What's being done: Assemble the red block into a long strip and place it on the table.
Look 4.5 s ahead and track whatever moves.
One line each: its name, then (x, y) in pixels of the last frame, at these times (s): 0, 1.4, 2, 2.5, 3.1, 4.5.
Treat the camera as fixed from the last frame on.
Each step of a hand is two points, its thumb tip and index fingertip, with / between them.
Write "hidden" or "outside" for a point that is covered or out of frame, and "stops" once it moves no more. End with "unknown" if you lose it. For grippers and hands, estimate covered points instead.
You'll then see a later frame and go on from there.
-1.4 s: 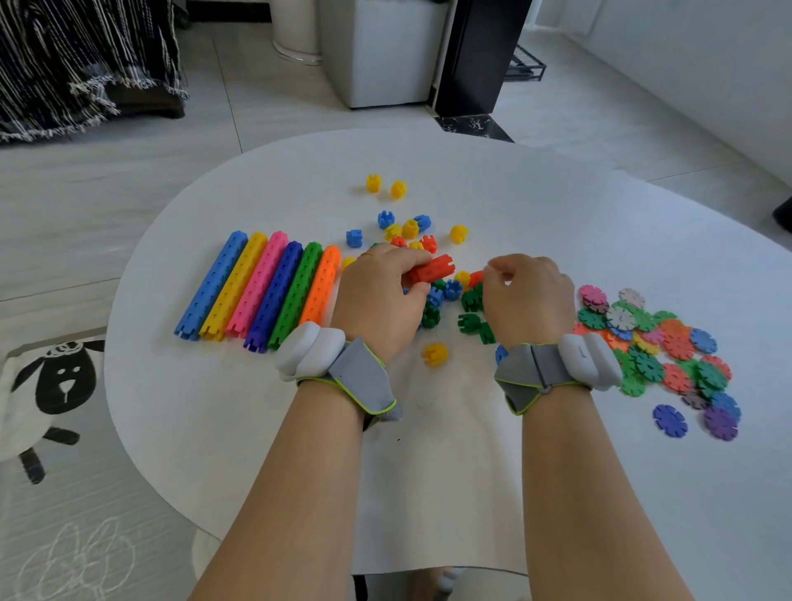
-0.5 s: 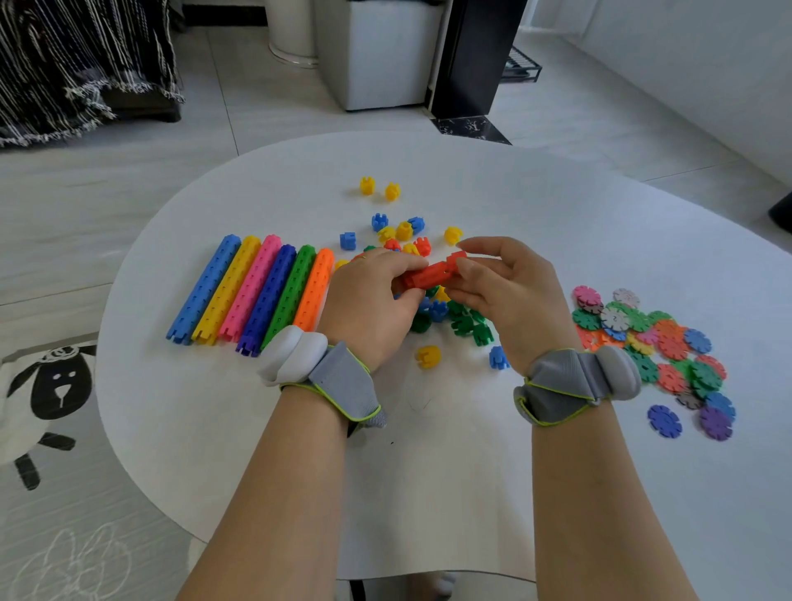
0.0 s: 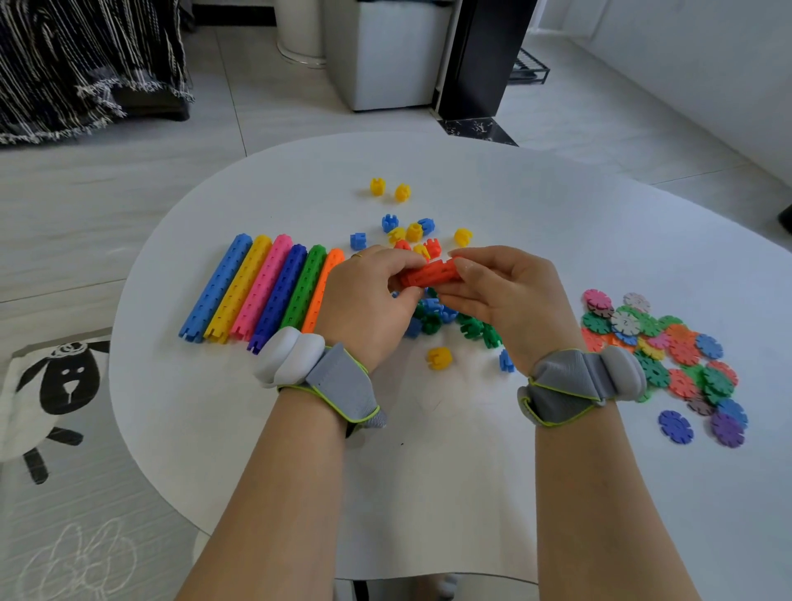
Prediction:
red block strip: (428, 274) (357, 259) (359, 261) (375, 262) (381, 272) (349, 266)
left hand: (416, 284)/(425, 254) (348, 268)/(352, 236) (350, 268)/(352, 237) (359, 270)/(366, 242) (386, 275)/(394, 253) (342, 266)/(348, 242)
right hand: (460, 263)/(449, 258) (382, 265)/(394, 253) (392, 268)/(399, 254) (404, 261)/(405, 247) (416, 257)/(396, 239) (368, 264)/(378, 245)

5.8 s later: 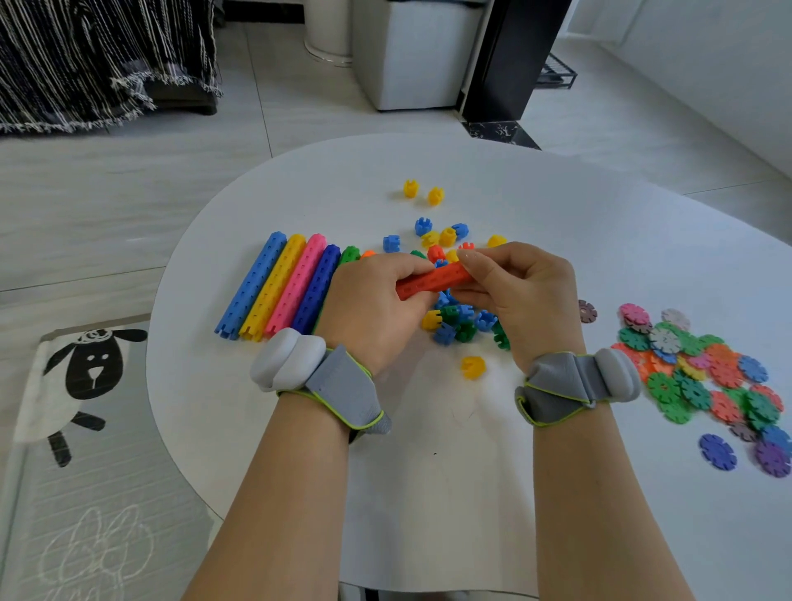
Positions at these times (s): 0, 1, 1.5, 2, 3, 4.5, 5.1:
red block strip: (433, 280) (421, 276) (425, 277) (430, 278) (418, 268) (426, 267) (407, 256)
left hand: (435, 287)/(443, 262) (414, 281)/(418, 255) (419, 282)/(422, 254) (422, 284)/(429, 258) (413, 268)/(417, 249) (425, 271)/(428, 243) (402, 259)/(401, 244)
right hand: (461, 251)/(461, 258) (461, 261)/(464, 250) (465, 267)/(461, 248) (476, 259)/(466, 250) (439, 271)/(443, 257) (472, 246)/(462, 240) (460, 240)/(446, 230)

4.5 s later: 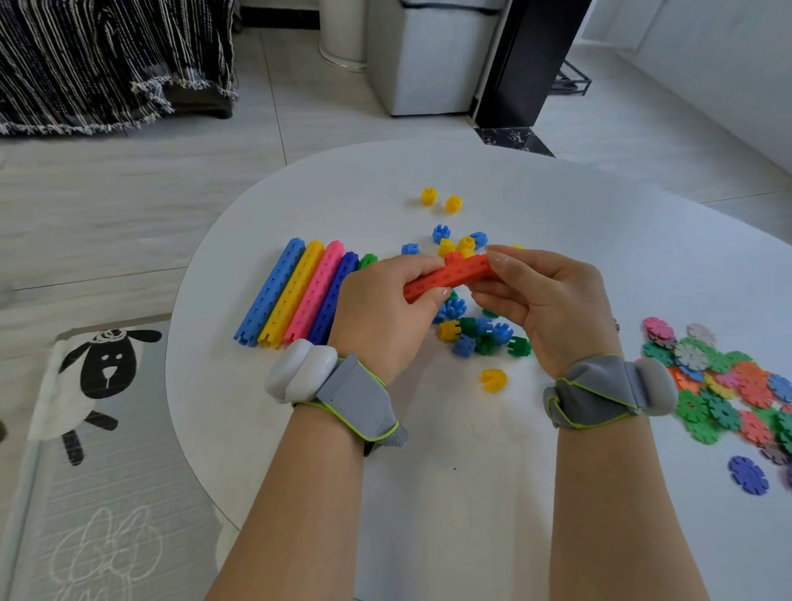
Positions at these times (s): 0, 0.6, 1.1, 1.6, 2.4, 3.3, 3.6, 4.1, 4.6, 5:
red block strip: (447, 276) (427, 265) (418, 263) (436, 282) (450, 291) (456, 290) (441, 272) (440, 272) (441, 276) (448, 279)
small red block: hidden hidden hidden hidden (497, 259) (497, 259) (497, 259) (497, 263) (506, 242) (503, 262)
left hand: (446, 281)/(449, 253) (422, 268)/(422, 253) (411, 266)/(416, 253) (429, 284)/(431, 263) (439, 295)/(446, 271) (451, 294)/(456, 272) (432, 278)/(431, 255) (432, 276)/(431, 254) (431, 276)/(435, 257) (437, 283)/(439, 259)
right hand: (494, 257)/(484, 250) (480, 249)/(465, 239) (456, 268)/(448, 258) (476, 289)/(462, 261) (507, 283)/(485, 258) (505, 276)/(496, 261) (525, 254)/(512, 241) (499, 264)/(488, 243) (503, 243)/(499, 220) (508, 265)/(493, 245)

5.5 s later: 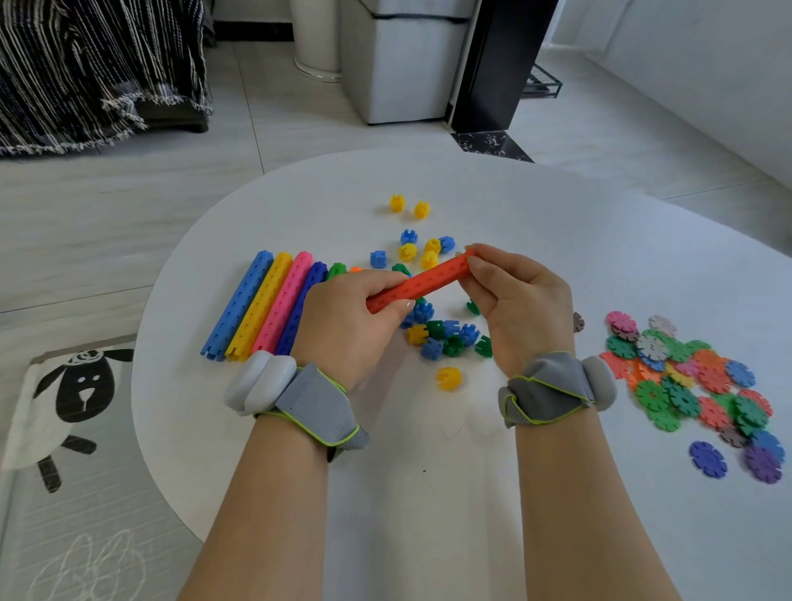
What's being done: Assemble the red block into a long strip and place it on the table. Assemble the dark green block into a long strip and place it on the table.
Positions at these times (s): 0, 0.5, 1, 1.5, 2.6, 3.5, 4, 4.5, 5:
red block strip: (421, 284) (408, 285) (407, 286) (410, 286) (392, 311) (372, 318) (366, 306) (366, 290) (367, 314)
left hand: (409, 293)/(411, 267) (398, 289)/(397, 263) (401, 296)/(397, 269) (400, 290)/(399, 264) (387, 315)/(389, 286) (346, 295)/(363, 260) (370, 311)/(378, 279) (378, 309)/(375, 268) (423, 233)/(410, 197)
right hand: (472, 266)/(469, 253) (465, 268)/(457, 257) (464, 257)/(465, 260) (469, 260)/(463, 253) (441, 295)/(437, 287) (380, 337)/(395, 341) (395, 310)/(395, 274) (413, 307)/(420, 266) (429, 266)/(434, 222)

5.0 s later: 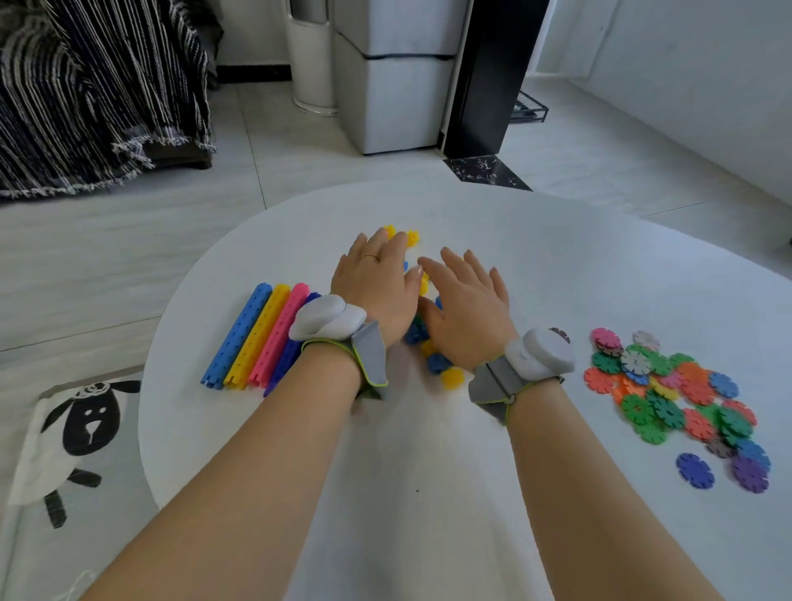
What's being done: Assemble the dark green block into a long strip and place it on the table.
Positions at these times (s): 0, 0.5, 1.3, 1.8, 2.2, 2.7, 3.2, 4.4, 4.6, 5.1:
red block strip: (359, 339) (362, 360) stops
dark green block strip: hidden hidden hidden hidden hidden (487, 410) (480, 403) (499, 410) (500, 388) (497, 385)
small yellow block: (453, 377) (453, 377) (466, 424) (486, 469) stops
small blue block: hidden (520, 412) (514, 445) (509, 475) (519, 496) stops
left hand: (410, 262)/(398, 228) (417, 232)/(404, 218) (482, 328)/(459, 322) (460, 347)/(458, 317) (477, 391)/(483, 372) (499, 416)/(504, 378) (494, 405)/(496, 379) (516, 411)/(511, 389) (510, 396)/(508, 370) (491, 394)/(500, 365)
right hand: (418, 292)/(421, 250) (416, 260)/(420, 219) (468, 353)/(459, 310) (505, 360)/(481, 328) (527, 397)/(506, 367) (507, 415)/(500, 397) (546, 409)/(512, 388) (515, 398)/(507, 386) (519, 385)/(510, 374) (521, 382)/(517, 376)

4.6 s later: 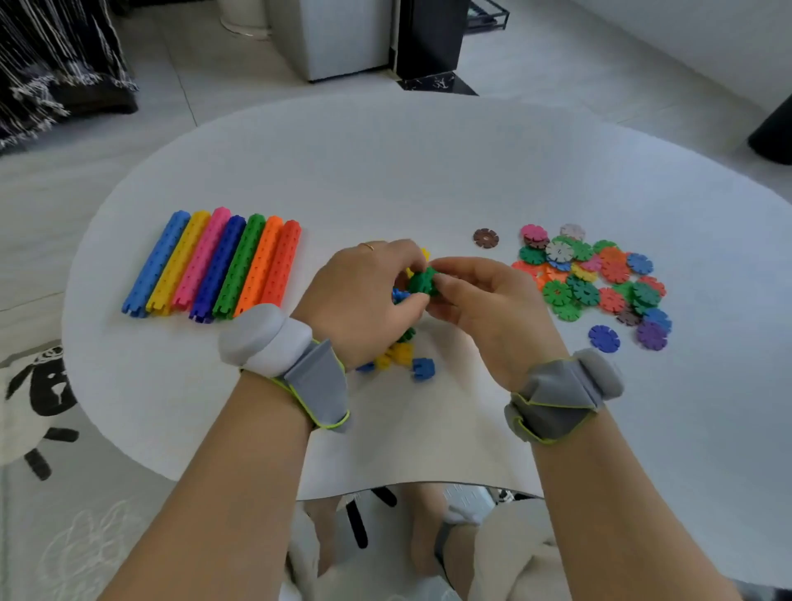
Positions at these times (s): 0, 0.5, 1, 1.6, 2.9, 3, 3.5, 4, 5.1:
dark green block strip: (421, 284) (416, 280) (411, 283) (389, 288) (404, 276) (400, 274) (400, 270) (398, 274) (381, 267)
small dark green block: hidden hidden hidden (419, 293) (420, 267) (416, 266) (420, 264) (417, 267) hidden
left hand: (427, 288)/(427, 265) (411, 290)/(418, 261) (404, 294)/(418, 262) (376, 293)/(388, 271) (397, 283)/(406, 263) (394, 280)/(402, 262) (403, 277)/(411, 253) (401, 279)/(411, 258) (384, 271)/(387, 243)
right hand: (440, 280)/(431, 269) (438, 275)/(434, 268) (429, 280)/(423, 266) (408, 307)/(415, 281) (425, 256)/(419, 260) (419, 258)/(414, 263) (421, 270)/(417, 261) (421, 266)/(416, 262) (402, 302)/(401, 271)

